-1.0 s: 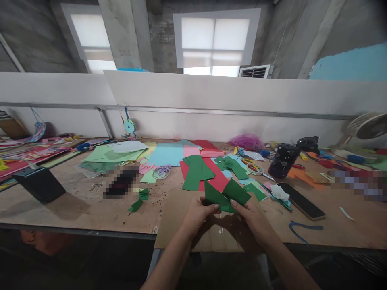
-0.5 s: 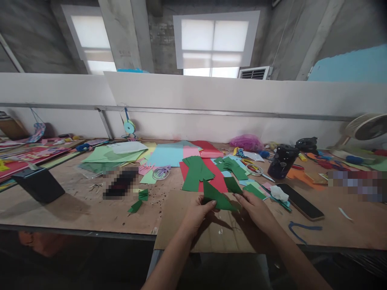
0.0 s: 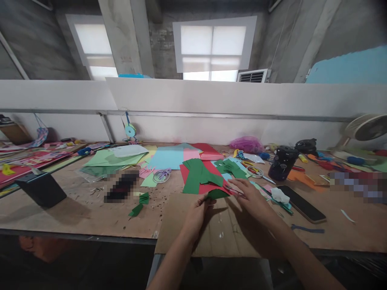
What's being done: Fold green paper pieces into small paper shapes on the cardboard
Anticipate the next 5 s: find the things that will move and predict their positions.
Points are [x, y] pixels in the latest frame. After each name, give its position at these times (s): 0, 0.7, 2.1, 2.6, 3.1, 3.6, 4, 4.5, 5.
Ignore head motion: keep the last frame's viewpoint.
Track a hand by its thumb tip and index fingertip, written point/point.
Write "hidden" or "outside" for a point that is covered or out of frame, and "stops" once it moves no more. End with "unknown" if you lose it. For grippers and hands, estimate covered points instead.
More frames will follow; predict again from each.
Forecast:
folded green paper: [216, 195] [220, 202] [219, 195] [223, 195] [224, 195] [227, 197] stops
left hand: [213, 198]/[215, 194] [208, 192]/[213, 195] [216, 198]/[213, 204] [223, 203]/[220, 209] [224, 207]/[221, 211] [221, 202]/[219, 211] [221, 204]/[218, 211] stops
right hand: [236, 193]/[227, 181] [234, 210]/[224, 206] [227, 210]/[222, 200] [228, 202]/[228, 205] [228, 202]/[231, 201] [230, 199]/[229, 204] [231, 198]/[231, 203] stops

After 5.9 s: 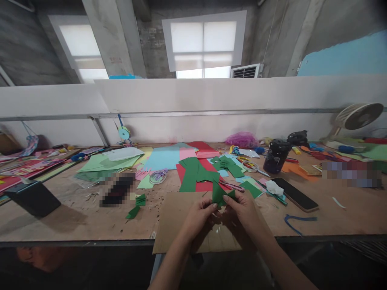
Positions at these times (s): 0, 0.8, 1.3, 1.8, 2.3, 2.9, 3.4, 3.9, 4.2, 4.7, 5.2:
left hand: [220, 204]/[221, 209] [217, 204]/[215, 210] [221, 204]/[220, 209] [217, 201]/[215, 206] [217, 201]/[215, 206] [218, 201]/[216, 207] [219, 202]/[218, 207] [216, 199]/[215, 207] [219, 202]/[215, 207] [219, 203]/[219, 205] [216, 200]/[212, 206]
right hand: [225, 195]/[227, 204] [226, 193]/[230, 202] [226, 194]/[229, 203] [226, 196]/[228, 196] [228, 196]/[228, 196] [227, 194]/[232, 198] [220, 200]/[219, 197] [223, 195]/[224, 200] [223, 196]/[225, 203] [217, 202]/[219, 204] [233, 188]/[236, 196]

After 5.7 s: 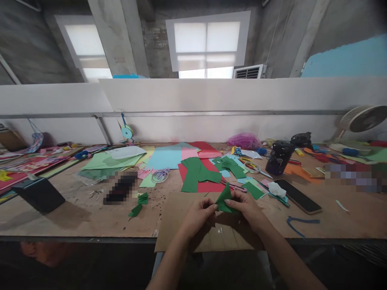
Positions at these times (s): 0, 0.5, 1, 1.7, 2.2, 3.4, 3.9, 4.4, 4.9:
left hand: [219, 205]/[215, 210] [218, 206]/[217, 213] [215, 199]/[217, 213] [219, 204]/[219, 216] [218, 202]/[216, 214] [222, 204]/[218, 211] stops
right hand: [225, 201]/[225, 201] [229, 202]/[225, 198] [231, 202]/[230, 198] [231, 203]/[229, 201] [230, 202]/[225, 193] [224, 201]/[224, 205] [229, 195]/[231, 203] stops

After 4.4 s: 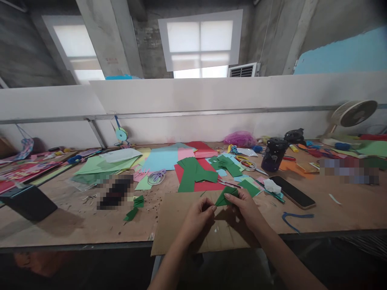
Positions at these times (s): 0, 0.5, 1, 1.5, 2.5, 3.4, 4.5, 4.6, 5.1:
folded green paper: [226, 197] [226, 197] [225, 197] [226, 197] [225, 198] [226, 198] [214, 200] [213, 198] [210, 188]
small thread snips: [229, 184] [229, 184] [229, 184] [229, 184] [229, 184] [229, 184] [227, 185] [227, 183] [234, 176]
left hand: [217, 207]/[213, 211] [216, 206]/[213, 211] [217, 204]/[214, 211] [217, 204]/[215, 212] [220, 206]/[216, 211] [222, 207]/[220, 213] [213, 201]/[208, 208] [212, 199]/[209, 205] [206, 188]/[203, 191]
right hand: [225, 194]/[228, 202] [226, 194]/[227, 200] [225, 195]/[226, 202] [225, 194]/[226, 202] [222, 197]/[226, 205] [220, 200]/[223, 208] [233, 186]/[228, 184] [232, 185]/[227, 183] [238, 181]/[237, 182]

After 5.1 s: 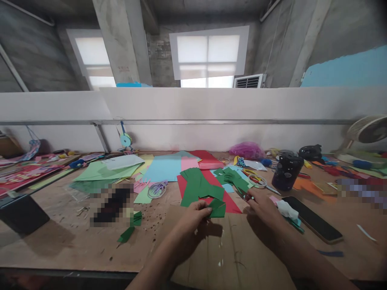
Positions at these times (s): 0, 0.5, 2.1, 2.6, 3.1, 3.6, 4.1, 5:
folded green paper: [217, 209] [216, 210] [215, 223] [217, 224] [217, 224] [218, 225] stops
small thread snips: [243, 195] [235, 205] hidden [232, 222] [231, 216] [231, 221] stops
left hand: [213, 209]/[209, 211] [213, 211]/[209, 216] [214, 217]/[215, 221] [214, 219]/[217, 222] [214, 219]/[217, 223] [216, 220]/[219, 223] [215, 220]/[219, 224] [216, 221]/[219, 227]
right hand: [248, 201]/[246, 202] [233, 214]/[231, 210] unknown

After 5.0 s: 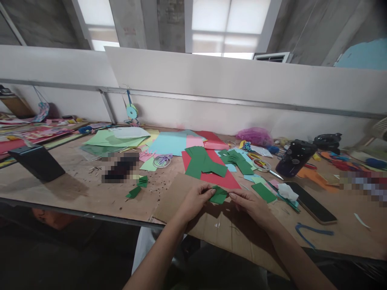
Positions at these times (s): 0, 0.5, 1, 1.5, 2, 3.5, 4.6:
right hand: [230, 193]/[223, 196] [229, 195]/[221, 193] [229, 196]/[221, 193] [229, 196]/[220, 192] [230, 195]/[221, 193] [230, 198]/[221, 193] [233, 190]/[226, 187]

